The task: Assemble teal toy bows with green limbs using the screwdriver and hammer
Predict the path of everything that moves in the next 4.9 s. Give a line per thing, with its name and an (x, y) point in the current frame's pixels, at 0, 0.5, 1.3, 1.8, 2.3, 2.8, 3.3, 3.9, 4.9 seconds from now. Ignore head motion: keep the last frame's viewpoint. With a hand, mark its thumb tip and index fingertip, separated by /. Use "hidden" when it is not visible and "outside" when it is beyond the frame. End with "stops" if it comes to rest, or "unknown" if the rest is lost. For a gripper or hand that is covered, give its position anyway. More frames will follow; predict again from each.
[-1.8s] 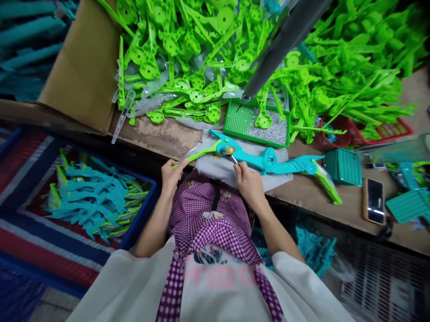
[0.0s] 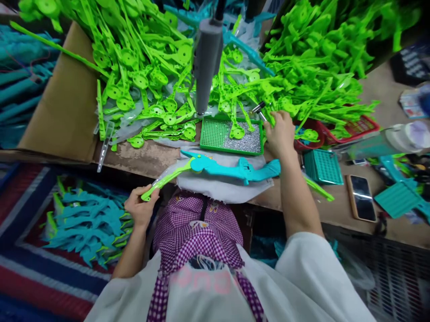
small hammer with black grip: (267, 125) (269, 138) stops
teal toy bow with green limbs: (245, 171) (236, 164) (224, 183) (221, 173) (222, 173) (226, 171) (226, 174) (229, 173) (228, 188)
left hand: (156, 188)/(148, 187) (118, 143)/(118, 164) (182, 179)/(182, 170) (177, 169)/(180, 162) (194, 175)/(196, 162) (217, 177)/(217, 168) (227, 167)/(224, 170) (169, 157)/(164, 150) (125, 180)/(146, 176)
right hand: (261, 123)/(265, 118) (218, 167)/(214, 160) unknown

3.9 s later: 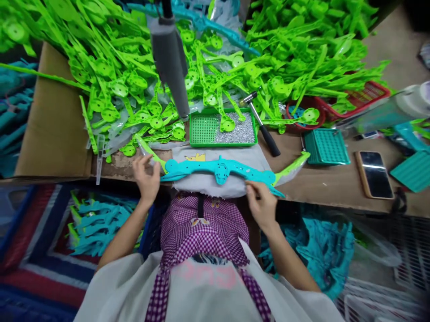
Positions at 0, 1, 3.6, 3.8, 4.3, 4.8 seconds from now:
teal toy bow with green limbs: (220, 170) (225, 185) (215, 160) (215, 170) (215, 175) (211, 168)
left hand: (159, 163)/(153, 156) (117, 192)/(139, 184) (125, 158)/(128, 150) (141, 173)/(150, 169) (148, 183)/(154, 174) unknown
right hand: (248, 186)/(244, 181) (185, 186)/(188, 184) (268, 165)/(269, 160) (264, 180)/(263, 175) (299, 164)/(291, 161) (319, 160)/(312, 158)

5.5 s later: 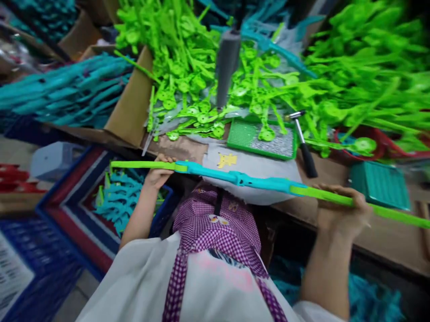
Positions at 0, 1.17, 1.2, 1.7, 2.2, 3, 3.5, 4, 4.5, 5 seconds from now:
teal toy bow with green limbs: (236, 178) (105, 204) (107, 206) hidden hidden hidden hidden hidden hidden hidden
teal bow body half-shell: hidden hidden hidden hidden (43, 34) (193, 116) (223, 149) (296, 179) (287, 122) (281, 126)
left hand: (172, 172)/(163, 163) (96, 177)/(86, 181) (85, 174)/(72, 177) (44, 65)/(26, 70) (0, 42)/(4, 60) (176, 174)/(169, 173) (202, 176)/(201, 166) (261, 210)/(265, 199) (268, 159)/(268, 149) (267, 159)/(265, 150)
right hand: (352, 198)/(345, 192) (177, 198)/(179, 196) (177, 198)/(179, 197) (191, 187)/(191, 188) (198, 185)/(196, 187) (170, 132)/(166, 122) (231, 154)/(224, 160) (308, 187)/(280, 187) (355, 170)/(345, 167) (410, 163)/(403, 162)

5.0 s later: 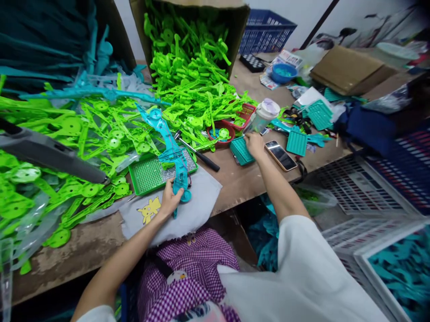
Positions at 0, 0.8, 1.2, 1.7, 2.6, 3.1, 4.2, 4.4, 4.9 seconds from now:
teal bow body half-shell: (172, 156) (173, 155) (173, 156) (172, 155) (168, 155) (170, 154) (171, 154) (172, 152) (208, 210)
left hand: (182, 187)/(177, 180) (184, 188)/(179, 180) (182, 190)/(178, 181) (182, 189)/(178, 181) (182, 187)/(175, 180) (183, 188)/(176, 180) (182, 189)/(177, 180) (185, 193)/(180, 180) (156, 240)/(134, 230)
right hand: (245, 137)/(244, 137) (211, 160)/(211, 160) (181, 177)/(178, 178) (183, 178)/(176, 176) unknown

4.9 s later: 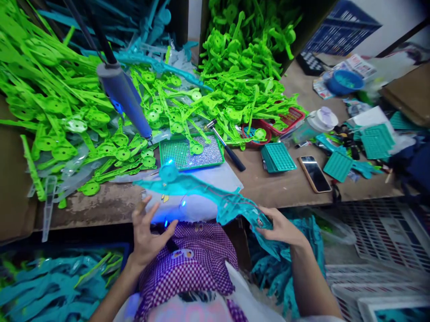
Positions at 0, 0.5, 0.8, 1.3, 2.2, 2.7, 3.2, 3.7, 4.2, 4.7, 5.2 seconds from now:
teal bow body half-shell: (228, 204) (191, 186) (189, 189) (189, 189) (190, 186) (195, 186) (191, 186) stops
thin red wire with LED: hidden hidden hidden hidden hidden hidden (206, 175) (212, 164) (344, 200) (267, 202) (267, 202)
left hand: (174, 216)/(161, 201) (166, 217)/(161, 207) (164, 214)/(161, 210) (169, 193)/(166, 181) (222, 179)/(223, 178) (190, 184)/(194, 178) (156, 190)/(160, 183) (157, 189)/(162, 186) (152, 185)/(158, 179) (140, 181)/(141, 179) (149, 180)/(149, 181)
right hand: (255, 223)/(252, 219) (215, 191)/(210, 176) (178, 213)/(175, 214) (196, 178)/(195, 174) (225, 178)/(224, 178) (230, 180)/(223, 176) (166, 213)/(167, 211) (208, 153)/(208, 160) (321, 189)/(316, 193) (209, 199)/(205, 190) (191, 202)/(188, 194)

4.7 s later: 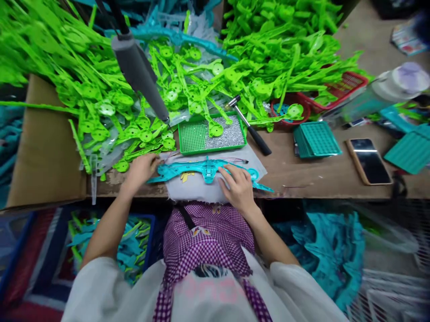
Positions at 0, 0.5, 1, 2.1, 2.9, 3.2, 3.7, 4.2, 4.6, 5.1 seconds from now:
thin red wire with LED: (185, 158) (188, 158) (95, 178) (240, 170) hidden hidden hidden hidden hidden hidden
left hand: (160, 160)/(161, 160) (168, 160)/(168, 162) (127, 178)/(120, 179) (199, 184)/(197, 175) (204, 169)/(199, 172) (205, 170)/(204, 173) (206, 172)/(203, 174) (203, 171)/(201, 172) stops
right hand: (226, 182)/(223, 172) (208, 183)/(205, 176) (208, 181)/(205, 173) (255, 159)/(241, 164) (221, 174)/(221, 179) (218, 174)/(219, 182) (218, 175)/(221, 179) (217, 173)/(220, 176) (212, 175)/(214, 176) (216, 173)/(217, 176)

